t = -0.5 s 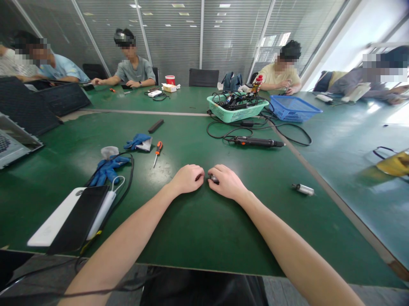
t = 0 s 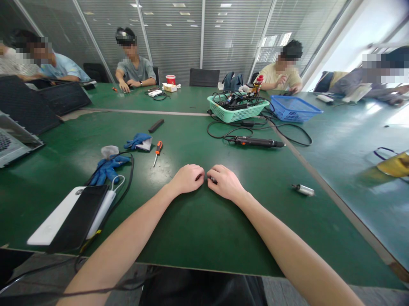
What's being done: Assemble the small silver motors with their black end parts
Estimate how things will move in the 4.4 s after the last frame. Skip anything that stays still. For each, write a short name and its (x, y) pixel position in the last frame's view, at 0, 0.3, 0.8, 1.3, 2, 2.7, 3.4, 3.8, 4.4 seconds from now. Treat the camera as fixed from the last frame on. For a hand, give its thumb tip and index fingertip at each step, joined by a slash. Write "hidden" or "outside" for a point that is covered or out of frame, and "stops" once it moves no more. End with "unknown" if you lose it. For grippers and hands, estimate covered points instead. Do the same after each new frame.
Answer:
black end part: (199, 177) (199, 177) (203, 178) (204, 178) (204, 177) (203, 177) (201, 176) (201, 176) (194, 168)
left hand: (202, 178)/(201, 180) (202, 178)/(201, 180) (206, 180)/(206, 180) (207, 180)/(206, 180) (207, 180)/(207, 180) (204, 180)/(206, 180) (204, 179)/(204, 178) (203, 179)/(204, 178) (198, 169)/(197, 169)
right hand: (210, 179)/(209, 180) (210, 179)/(209, 179) (212, 181)/(210, 176) (212, 183)/(209, 176) (213, 182)/(210, 177) (213, 182)/(211, 177) (217, 181)/(215, 175) (217, 181)/(215, 175) (219, 173)/(219, 169)

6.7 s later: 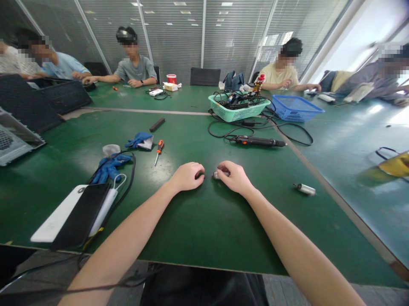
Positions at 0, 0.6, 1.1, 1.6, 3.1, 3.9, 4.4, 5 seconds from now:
small silver motor: (217, 174) (210, 176) (207, 175) (236, 170) (276, 169) (206, 173) (212, 173) (213, 172)
small silver motor: (306, 189) (306, 189) (306, 189) (306, 189) (306, 189) (306, 189) (312, 187) (315, 187)
right hand: (219, 172)/(218, 170) (208, 179)/(207, 175) (206, 177)/(206, 177) (233, 170)/(233, 170) (270, 168)/(271, 168) (207, 178)/(203, 170) (288, 173)/(287, 161) (309, 190)/(310, 185)

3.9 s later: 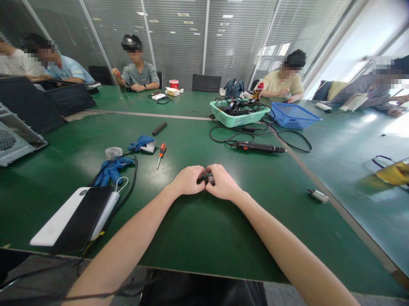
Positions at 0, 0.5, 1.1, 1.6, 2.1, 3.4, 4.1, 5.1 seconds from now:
small silver motor: (319, 196) (317, 194) (316, 193) (250, 191) (220, 190) stops
left hand: (204, 183)/(205, 179) (209, 184)/(207, 178) (209, 181)/(209, 176) (203, 179)/(203, 179) (206, 195)/(206, 193) (201, 185)/(201, 186) (209, 194)/(208, 190) (210, 193)/(210, 190)
right hand: (210, 183)/(207, 174) (289, 179)/(288, 168) (311, 197)/(311, 192) (249, 194)/(241, 188) (220, 198)/(216, 189) (223, 197)/(219, 189) stops

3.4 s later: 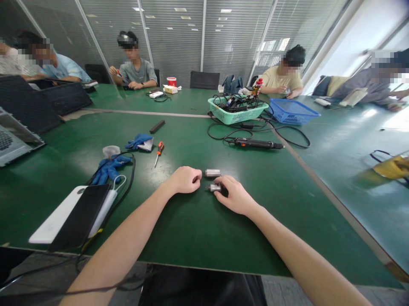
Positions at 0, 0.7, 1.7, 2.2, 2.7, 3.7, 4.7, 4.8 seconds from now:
left hand: (198, 182)/(197, 183) (205, 191)/(205, 187) stops

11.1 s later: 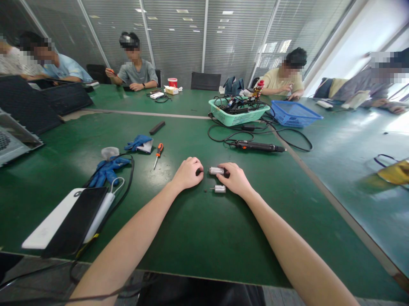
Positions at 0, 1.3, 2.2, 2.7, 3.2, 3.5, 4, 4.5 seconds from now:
small silver motor: (220, 189) (220, 189) (212, 191) (214, 189) (218, 189) (232, 187) (281, 184) (296, 184)
right hand: (220, 175)/(217, 168) (221, 173)/(219, 167) (205, 194)/(203, 189) (207, 190)/(206, 191) (214, 190)/(213, 190) (229, 186)/(228, 187) (275, 182)/(277, 184) (289, 182)/(293, 185)

